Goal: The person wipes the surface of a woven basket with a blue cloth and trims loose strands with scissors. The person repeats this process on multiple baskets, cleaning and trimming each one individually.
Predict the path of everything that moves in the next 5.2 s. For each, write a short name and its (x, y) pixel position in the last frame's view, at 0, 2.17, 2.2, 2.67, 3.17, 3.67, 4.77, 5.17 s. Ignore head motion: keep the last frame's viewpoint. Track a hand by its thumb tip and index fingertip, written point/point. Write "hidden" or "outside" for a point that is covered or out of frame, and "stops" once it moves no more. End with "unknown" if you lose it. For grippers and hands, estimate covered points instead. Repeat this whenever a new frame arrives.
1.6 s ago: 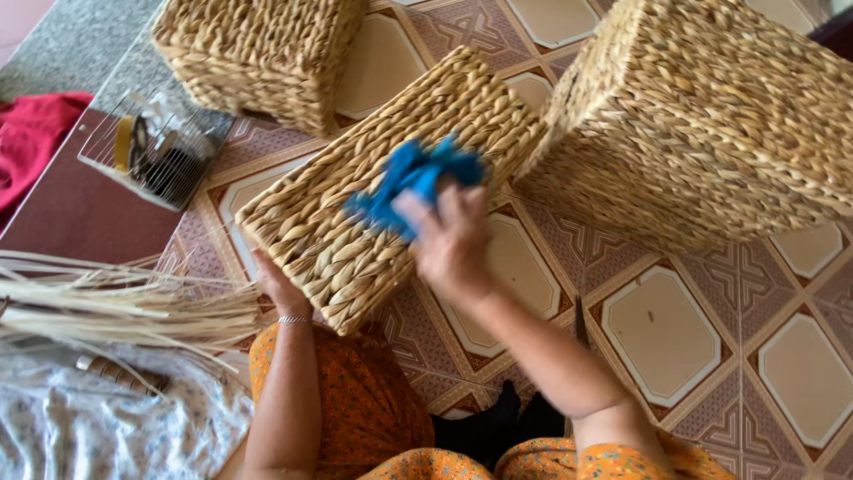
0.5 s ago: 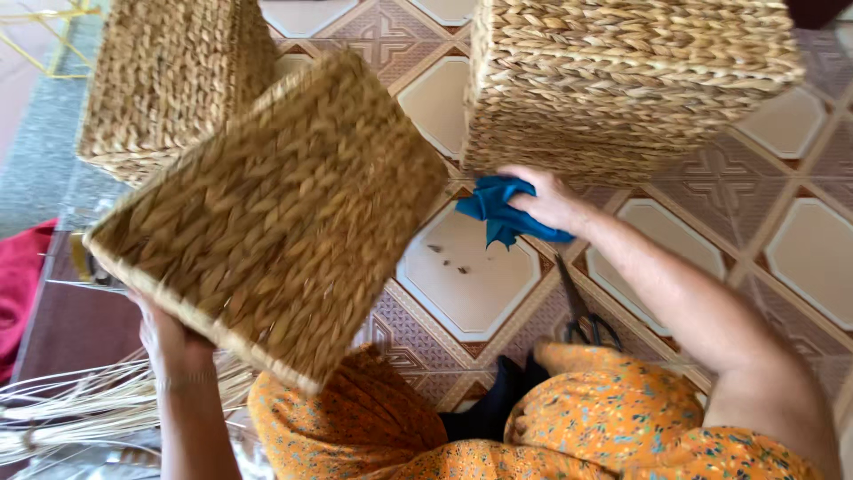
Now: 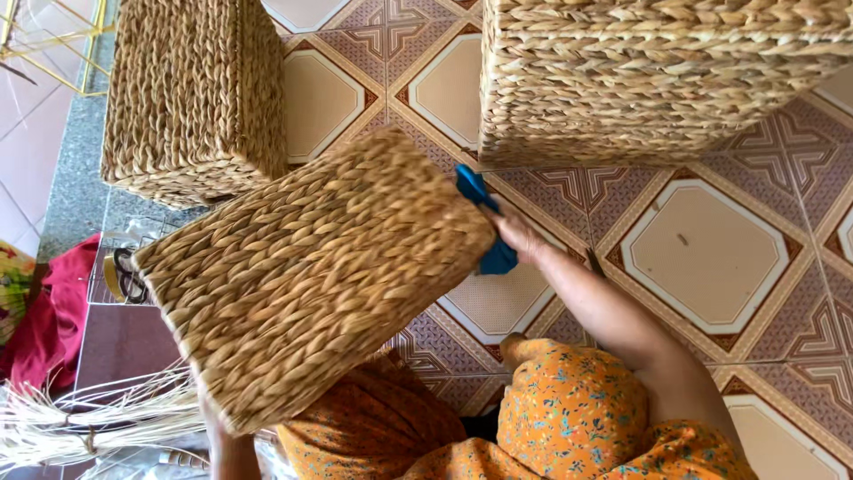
woven rectangular basket: (313, 277) outside outside outside stops
woven rectangular basket: (193, 96) (193, 96) (193, 96) (193, 96) (192, 104) (189, 101) (360, 257) (326, 257)
blue cloth: (485, 224) outside outside (796, 98) (721, 154) (695, 153) (465, 211) (352, 254)
left hand: (212, 362)/(215, 333) (488, 11)/outside (485, 28)/outside (233, 178)/(241, 191) (188, 151)/(199, 192) (213, 136)/(200, 180) (352, 349)/(318, 329) (265, 316)/(236, 311)
right hand: (480, 207)/(471, 204) outside outside unknown

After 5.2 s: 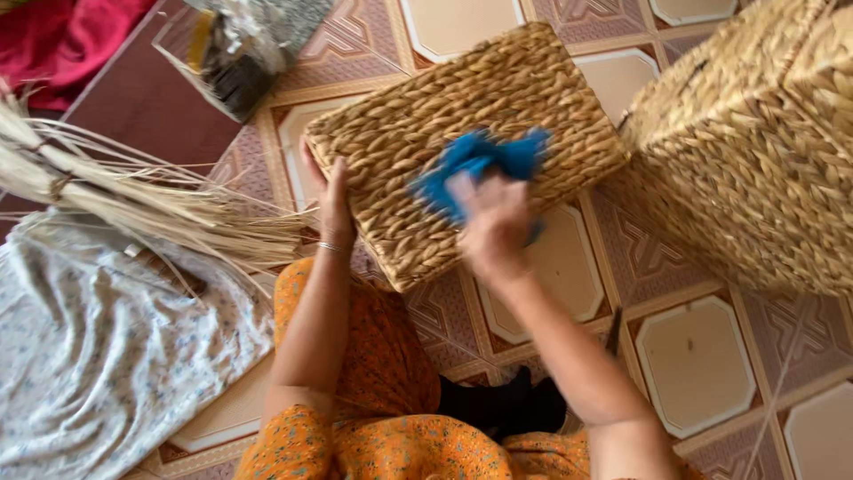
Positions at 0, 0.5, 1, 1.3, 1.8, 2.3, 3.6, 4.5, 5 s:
woven rectangular basket: (460, 153) (458, 151) (476, 146) (465, 153) (479, 151) (465, 162) (470, 182) stops
blue cloth: (477, 167) (577, 125) (413, 180) (578, 82) (390, 128) (577, 93) (474, 116) (570, 213) (570, 213)
black-handled scissors: (613, 336) (613, 336) (613, 336) (613, 336) (613, 336) (613, 336) (613, 336) (613, 336) (590, 369)
left hand: (342, 164)/(305, 140) (347, 165)/(308, 128) (346, 166)/(312, 130) (351, 168)/(314, 132) (344, 173)/(316, 138) (394, 233)/(343, 190) (332, 129)/(328, 106) (439, 204)/(444, 205) (446, 195)/(438, 200)
right hand: (461, 210)/(445, 185) (574, 148)/(571, 108) (434, 190)/(401, 182) (577, 107)/(590, 66) (400, 158)/(375, 144) (584, 119)/(596, 78) (490, 139)/(462, 119) (612, 346)/(609, 323) (559, 390)/(574, 383)

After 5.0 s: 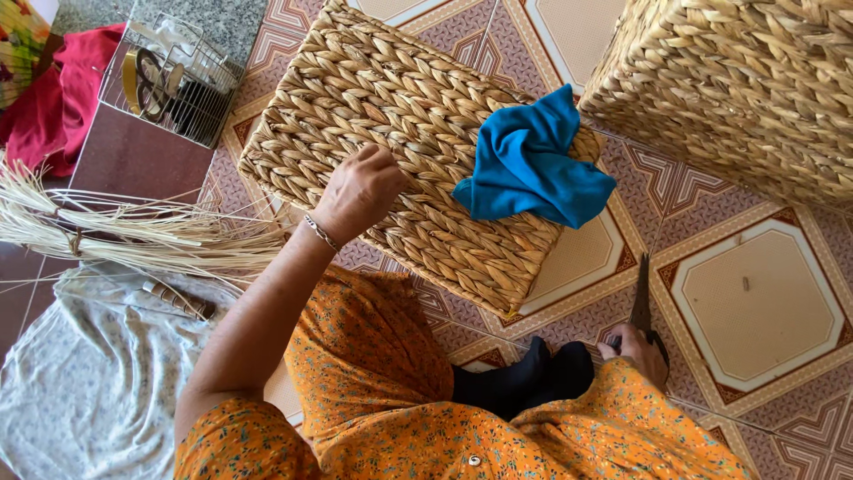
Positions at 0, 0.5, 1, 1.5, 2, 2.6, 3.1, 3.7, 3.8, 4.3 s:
black-handled scissors: (640, 317) (631, 322) (625, 324) (655, 284) (498, 260) (468, 257) (418, 262) (409, 256) stops
left hand: (405, 176)/(399, 183) (405, 184)/(401, 184) (402, 177)/(395, 180) (399, 167)/(392, 177) (391, 181)/(408, 168) (373, 147)/(372, 148) (341, 201)/(338, 196) (366, 193)/(371, 189) stops
right hand: (605, 346)/(622, 335) (608, 353)/(633, 343) (617, 354)/(646, 339) (624, 297)/(658, 248) (513, 265)/(511, 210) (509, 258)/(502, 213) (491, 262)/(501, 210) (487, 269)/(473, 220) (483, 267)/(468, 220) (473, 262)/(459, 220)

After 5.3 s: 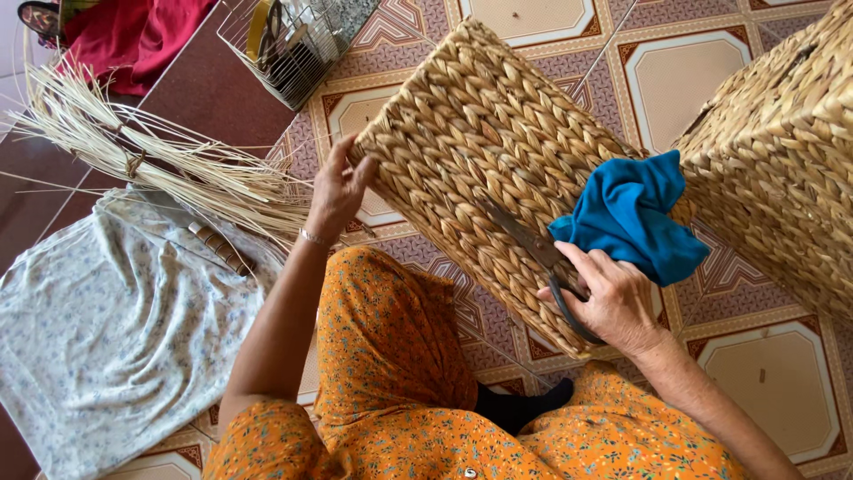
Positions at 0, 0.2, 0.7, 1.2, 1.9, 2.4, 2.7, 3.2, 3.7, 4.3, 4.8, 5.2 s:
woven rectangular basket: (513, 184) (525, 205) (521, 203) (521, 203) (521, 203) (516, 197) (513, 195) (512, 195) (520, 207) (526, 204) (526, 204) (518, 203)
black-handled scissors: (544, 259) (559, 261) (514, 243) (475, 235) (468, 222) (471, 237) (459, 232) (463, 234) (516, 215) (509, 211) (512, 210) (595, 232)
left hand: (374, 160)/(364, 140) (380, 201)/(368, 192) (395, 175)/(396, 173) (374, 165)/(389, 160) (385, 196)/(370, 159) (371, 211)/(373, 178) (374, 212)/(374, 178) (373, 200)/(375, 181) (378, 196)/(376, 193) (425, 143)/(413, 147) (406, 130)/(402, 141) (416, 179)/(389, 131)
right hand: (542, 289)/(560, 243) (553, 294)/(567, 245) (513, 277)/(526, 220) (485, 265)/(487, 213) (467, 245)/(478, 193) (484, 271)/(479, 217) (485, 267)/(470, 216) (476, 278)/(472, 214) (510, 247)/(528, 194) (515, 244)/(524, 190) (514, 245)/(528, 193) (586, 269)/(611, 212)

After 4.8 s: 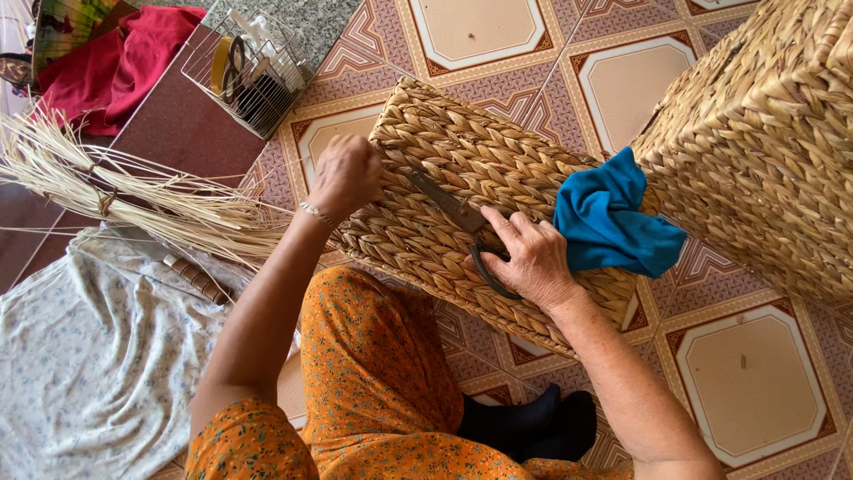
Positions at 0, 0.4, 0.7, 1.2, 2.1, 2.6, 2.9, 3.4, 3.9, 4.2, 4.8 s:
woven rectangular basket: (486, 216) (482, 217) (497, 205) (497, 205) (498, 213) (505, 216) (501, 210) (515, 215) (492, 203) (514, 207) (497, 202)
blue cloth: (613, 217) (613, 217) (613, 217) (578, 203) (576, 256) (450, 156) (625, 265) (395, 140) (577, 280) (385, 199) (592, 280)
black-handled scissors: (472, 224) (551, 237) (747, 314) (666, 332) stops
left hand: (368, 159)/(365, 170) (380, 205)/(351, 161) (487, 225)/(483, 155) (575, 228)/(616, 210) (562, 278)/(610, 255) (461, 185)/(472, 156) (624, 291)/(659, 267) (400, 140)/(395, 117) (565, 322)/(599, 304) (400, 220)/(414, 195) (591, 323)/(620, 304)
right hand: (479, 258)/(485, 207) (546, 273)/(562, 217) (718, 324)/(753, 301) (648, 347)/(676, 330) (564, 339)/(622, 292) (565, 336)/(634, 289) (567, 337)/(626, 291) (576, 334)/(633, 290) (559, 338)/(601, 294) (578, 329)/(629, 281) (558, 340)/(604, 293)

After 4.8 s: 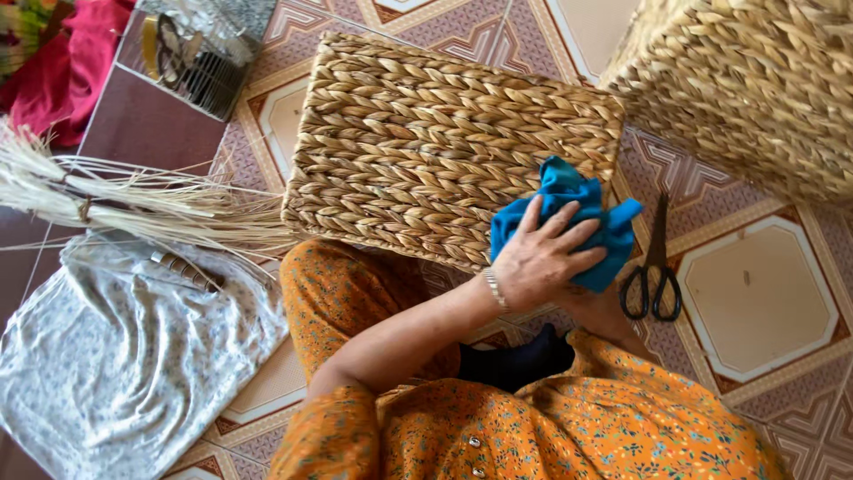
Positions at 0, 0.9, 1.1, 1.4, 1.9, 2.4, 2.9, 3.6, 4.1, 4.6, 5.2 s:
woven rectangular basket: (453, 157) (442, 165) (443, 162) (458, 168) (442, 161) (428, 102) (452, 106) (421, 102) (429, 120) (420, 118) (413, 110)
blue cloth: (566, 224) (558, 203) (543, 181) (353, 121) (302, 103) (264, 166) (230, 49) (582, 150) (336, 41) (564, 123) (548, 103)
left hand: (566, 273)/(594, 247) (579, 288)/(615, 246) (537, 198)/(559, 159) (340, 110)/(331, 81) (290, 95)/(276, 70) (248, 155)/(231, 104) (204, 40)/outside (615, 172)/(661, 136) (352, 24)/outside (527, 144)/(561, 108) (535, 167)/(559, 121)
right hand: (544, 292)/(588, 234) (543, 287)/(578, 233) (544, 288)/(597, 225) (546, 285)/(606, 218) (571, 241)/(616, 178) (548, 251)/(575, 204) (603, 198)/(651, 119) (576, 198)/(602, 144) (580, 203)/(628, 131) (575, 212)/(612, 147) (569, 201)/(606, 139)

